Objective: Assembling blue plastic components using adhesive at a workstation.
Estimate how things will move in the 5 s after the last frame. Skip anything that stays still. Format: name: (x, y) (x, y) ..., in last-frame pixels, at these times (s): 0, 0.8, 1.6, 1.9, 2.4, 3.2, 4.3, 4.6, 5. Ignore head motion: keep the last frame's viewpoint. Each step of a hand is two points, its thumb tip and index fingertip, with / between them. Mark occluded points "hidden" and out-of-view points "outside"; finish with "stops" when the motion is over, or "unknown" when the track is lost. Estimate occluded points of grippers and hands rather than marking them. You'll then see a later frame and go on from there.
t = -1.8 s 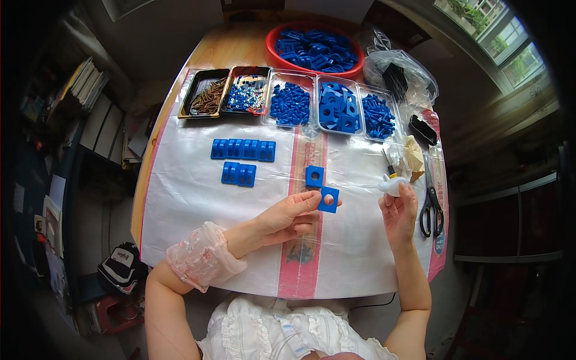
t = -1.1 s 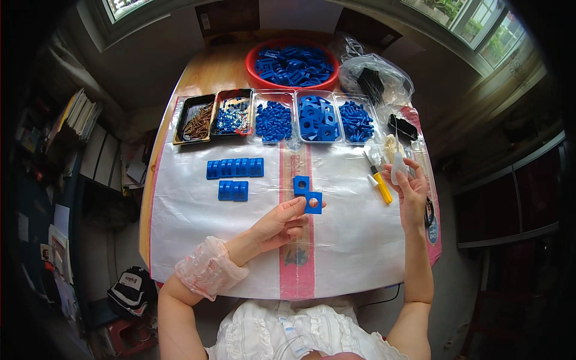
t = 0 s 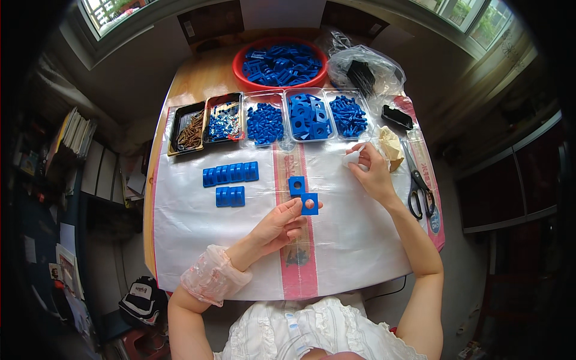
flat blue plate with round hole: (310, 204) (307, 201) (302, 195) (302, 195) (303, 191) (306, 209) (327, 189) (332, 190) (328, 193)
left hand: (299, 199)/(310, 205) (297, 196)/(310, 202) (289, 192)/(304, 197) (288, 191)/(304, 195) (287, 189)/(304, 193) (307, 211)/(319, 199) (296, 205)/(301, 209) (231, 187)/(223, 188) (251, 200)/(242, 194)
right hand: (351, 164)/(356, 152) (355, 202)/(359, 184) (304, 213)/(296, 178) (305, 212)/(296, 177) (302, 209)/(297, 177) (323, 212)/(314, 194) (330, 204)/(328, 184) (336, 201)/(336, 182) (332, 204)/(332, 185)

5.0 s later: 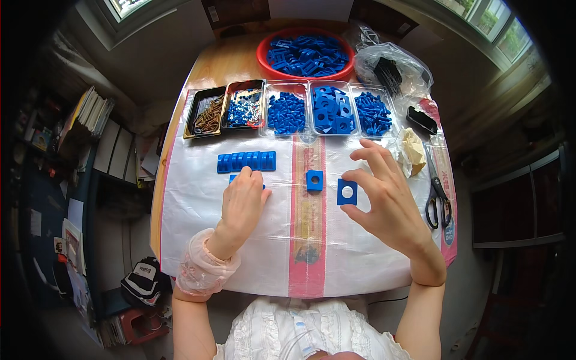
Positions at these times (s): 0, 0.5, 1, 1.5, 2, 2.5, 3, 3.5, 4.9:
flat blue plate with round hole: (347, 192) (344, 193) (344, 188) (340, 188) (323, 198) stops
blue ribbed plastic base piece: (262, 187) (259, 191) (299, 190) (317, 195) (317, 199) stops
left hand: (266, 191)/(257, 184) (260, 198)/(250, 191) (296, 189)/(298, 186) (307, 188)/(321, 192) (309, 193)/(324, 189) (310, 196)/(325, 192) stops
right hand: (351, 204)/(353, 184) (348, 204)/(348, 184) (347, 201)/(348, 180) (343, 202)/(343, 180) (330, 210)/(328, 187) (329, 210)/(325, 188) stops

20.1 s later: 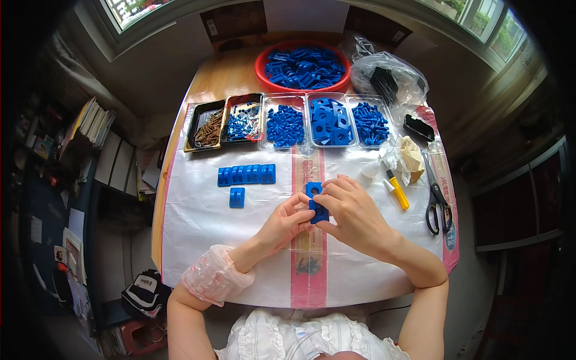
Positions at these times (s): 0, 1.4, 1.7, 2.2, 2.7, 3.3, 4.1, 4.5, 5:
flat blue plate with round hole: (320, 211) (328, 215) (331, 221) (333, 224) (329, 223) stops
blue ribbed plastic base piece: (320, 211) (328, 216) (331, 221) (333, 225) (329, 224) stops
left hand: (310, 210)/(314, 201) (321, 217)/(324, 209) (324, 223)/(327, 216) (325, 228)/(328, 219) (324, 225)/(324, 219) stops
right hand: (325, 220)/(323, 206) (340, 211)/(340, 200) (340, 219)/(336, 217) (340, 220)/(338, 221) (336, 221)/(334, 221) (336, 220)/(331, 216) (485, 276)/(482, 261) (474, 292)/(469, 289) (432, 283)/(421, 277)

